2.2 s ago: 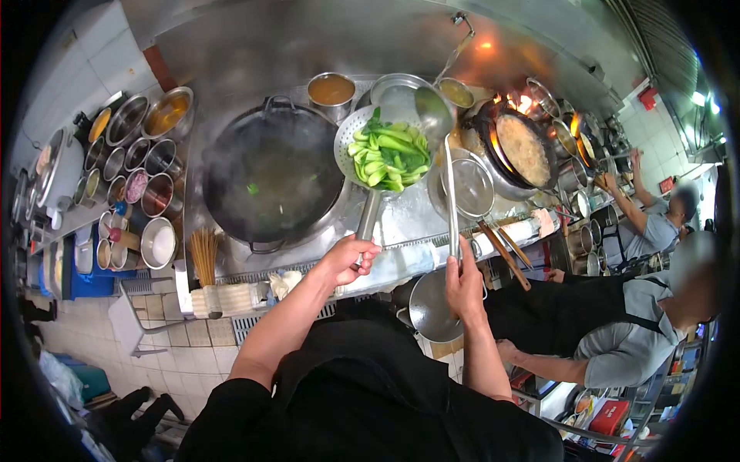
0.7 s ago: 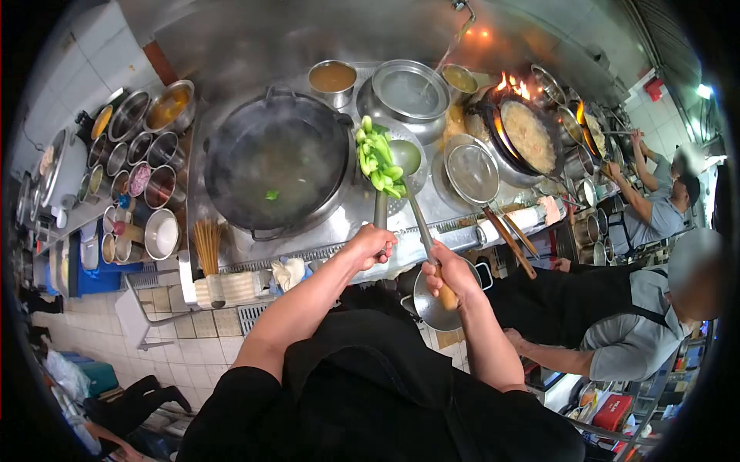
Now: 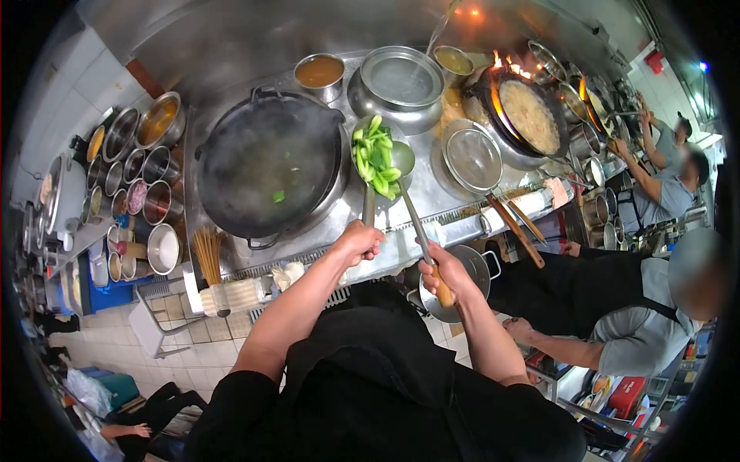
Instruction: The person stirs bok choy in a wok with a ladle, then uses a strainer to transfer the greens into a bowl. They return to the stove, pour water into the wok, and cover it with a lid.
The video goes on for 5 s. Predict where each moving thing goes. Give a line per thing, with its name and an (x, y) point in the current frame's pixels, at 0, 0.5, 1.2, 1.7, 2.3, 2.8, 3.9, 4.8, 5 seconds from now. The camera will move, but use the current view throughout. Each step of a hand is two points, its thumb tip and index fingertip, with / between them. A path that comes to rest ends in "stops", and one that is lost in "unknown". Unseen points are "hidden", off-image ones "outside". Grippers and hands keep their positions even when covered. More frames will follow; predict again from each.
perforated metal strainer: (368, 151) (365, 155) (386, 159) (381, 171) (377, 160) (372, 165) (384, 172) (344, 312) (350, 354)
steel ladle with wooden grip: (397, 159) (386, 163) (409, 154) (402, 157) (400, 160) (392, 167) (438, 123) (368, 396) (370, 427)
large bunch of bok choy: (375, 157) (370, 157) (385, 155) (385, 171) (382, 164) (379, 165) (425, 111) (398, 306) (387, 373)
small bunch of bok choy: hidden hidden hidden hidden hidden hidden (373, 181) (327, 312) (329, 351)
left hand: (382, 234)/(379, 239) (375, 238)/(369, 237) (378, 247)/(373, 243) (375, 254)/(368, 253) (389, 246)/(382, 246) (374, 244)/(367, 244) (360, 264)/(355, 257) (275, 364)/(278, 354) (265, 394)/(268, 384)
right hand: (432, 245)/(419, 242) (433, 244)/(414, 236) (460, 262)/(440, 248) (446, 270)/(453, 246) (436, 261)/(426, 251) (442, 251)/(426, 248) (484, 281)/(463, 266) outside outside

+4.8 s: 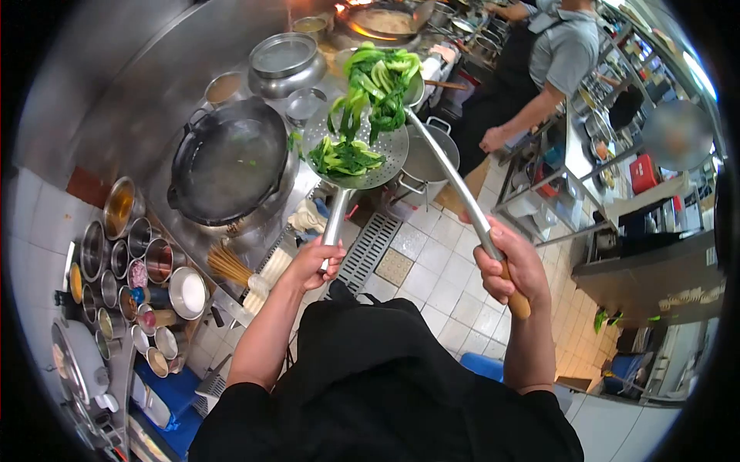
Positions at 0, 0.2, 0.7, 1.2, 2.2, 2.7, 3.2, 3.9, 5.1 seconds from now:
perforated metal strainer: (355, 144) (384, 172) (499, 301) (538, 388) (546, 356) (549, 348) (448, 236) (324, 181) (318, 156)
steel ladle with wooden grip: (398, 85) (440, 160) (552, 318) (579, 458) (566, 449) (587, 409) (525, 201) (312, 119) (314, 63)
large bunch of bok choy: (377, 87) (416, 148) (552, 302) (582, 449) (557, 436) (557, 436) (557, 436) hidden hidden
small bunch of bok choy: (345, 156) (370, 185) (491, 300) (528, 384) (537, 355) (539, 348) (435, 248) (314, 193) (314, 170)
left hand: (343, 248)/(338, 242) (357, 291)/(352, 281) (405, 346)/(408, 334) (462, 397)/(465, 391) (471, 391)/(473, 383) (472, 392)/(472, 382) (400, 339)/(397, 328) (324, 292)/(317, 285) (357, 256)/(346, 254)
right hand: (497, 225)/(467, 215) (504, 297)/(480, 289) (497, 446)/(487, 427) outside outside outside (520, 352)/(523, 331) (363, 135)/(361, 140) (391, 89)/(381, 89)

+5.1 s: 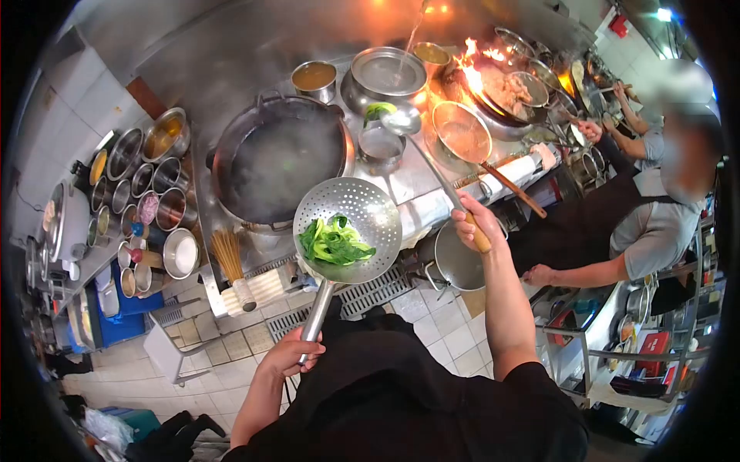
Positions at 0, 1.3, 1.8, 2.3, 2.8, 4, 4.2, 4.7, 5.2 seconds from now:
perforated metal strainer: (347, 230) (383, 124) (385, 122) (385, 127) stops
steel ladle with wooden grip: (400, 119) (387, 59) (397, 84) (427, 72) (380, 130) (443, 160) (480, 228) (483, 451) outside
small bunch of bok choy: (335, 241) (380, 135) (384, 131) (384, 135) (379, 134) (461, 159) (488, 217) (480, 422) outside
left hand: (324, 346)/(317, 336) (397, 177)/(392, 178) (400, 165)/(395, 165) (395, 188)/(392, 188) (384, 206)/(382, 208) (395, 181)/(391, 182) (391, 183)/(390, 189) (383, 196)/(381, 194) (422, 256)/(408, 241)
right hand: (464, 197)/(454, 189) (433, 91)/(429, 92) (473, 140)/(465, 131) (471, 177)/(475, 151) (415, 211)/(412, 203) (457, 317)/(454, 296) (450, 397)/(455, 373) outside outside

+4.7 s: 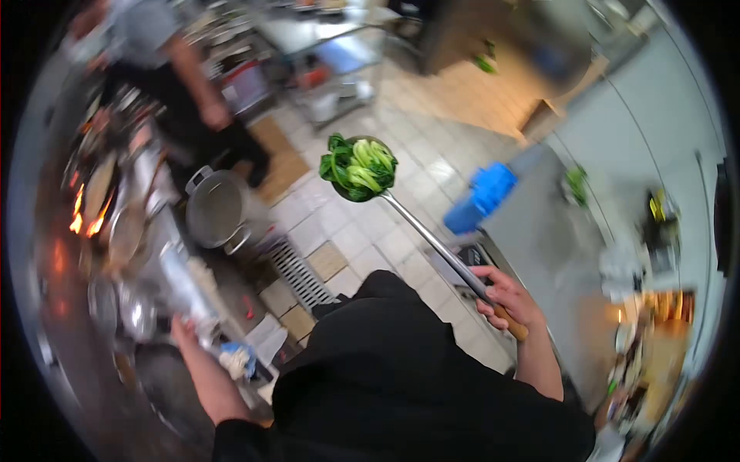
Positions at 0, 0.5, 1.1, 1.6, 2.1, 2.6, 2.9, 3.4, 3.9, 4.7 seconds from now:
steel ladle with wooden grip: (362, 170) (596, 181) (603, 183) (594, 157) (228, 236) (128, 326) (119, 341) (101, 338) (101, 315) (107, 308)
large black wok: (173, 390) (173, 390) (173, 390) (173, 390) (173, 390) (180, 400) (179, 395) (148, 412) (128, 408) (147, 407)
small bunch of bok choy: (358, 166) (587, 179) (579, 187) (579, 187) hidden hidden hidden hidden hidden hidden
left hand: (173, 309)/(176, 308) (195, 276)/(195, 286) (195, 279)/(193, 283) (189, 323)/(179, 323) (194, 395)/(190, 394) (195, 382)/(200, 386) (189, 374)/(198, 379) (130, 408)/(138, 412) (90, 416)/(95, 423) (131, 413)/(143, 420)
right hand: (489, 286)/(473, 271) (588, 253)/(586, 245) (584, 240)/(591, 233) (589, 260)/(592, 250) (365, 269)/(350, 249) (192, 305)/(182, 293) (165, 301)/(156, 296) (151, 302)/(142, 296) (164, 295)/(155, 287) (168, 286)/(159, 278)

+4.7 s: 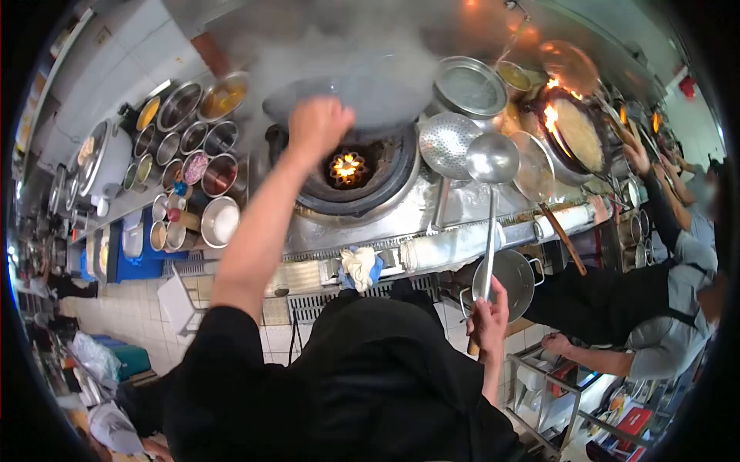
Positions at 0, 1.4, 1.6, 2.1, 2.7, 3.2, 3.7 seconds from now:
perforated metal strainer: (450, 146) (462, 139) (471, 112) (464, 148) (464, 141) (457, 121) (455, 101)
steel ladle with wooden grip: (493, 158) (509, 164) (506, 159) (500, 166) (496, 172) (494, 154) (490, 151)
large black wok: (345, 102) (347, 153) stops
left hand: (349, 108)/(333, 121) (450, 207)/(442, 207) (433, 183)/(421, 174) (426, 198)/(419, 181) (434, 197)/(422, 185) (429, 178)/(415, 167) (427, 168)/(410, 153)
right hand: (479, 296)/(490, 275) (509, 249)/(516, 235) (504, 233)/(509, 222) (495, 236)/(499, 228) (500, 234)/(501, 228) (495, 213)/(499, 203) (512, 213)/(512, 202)

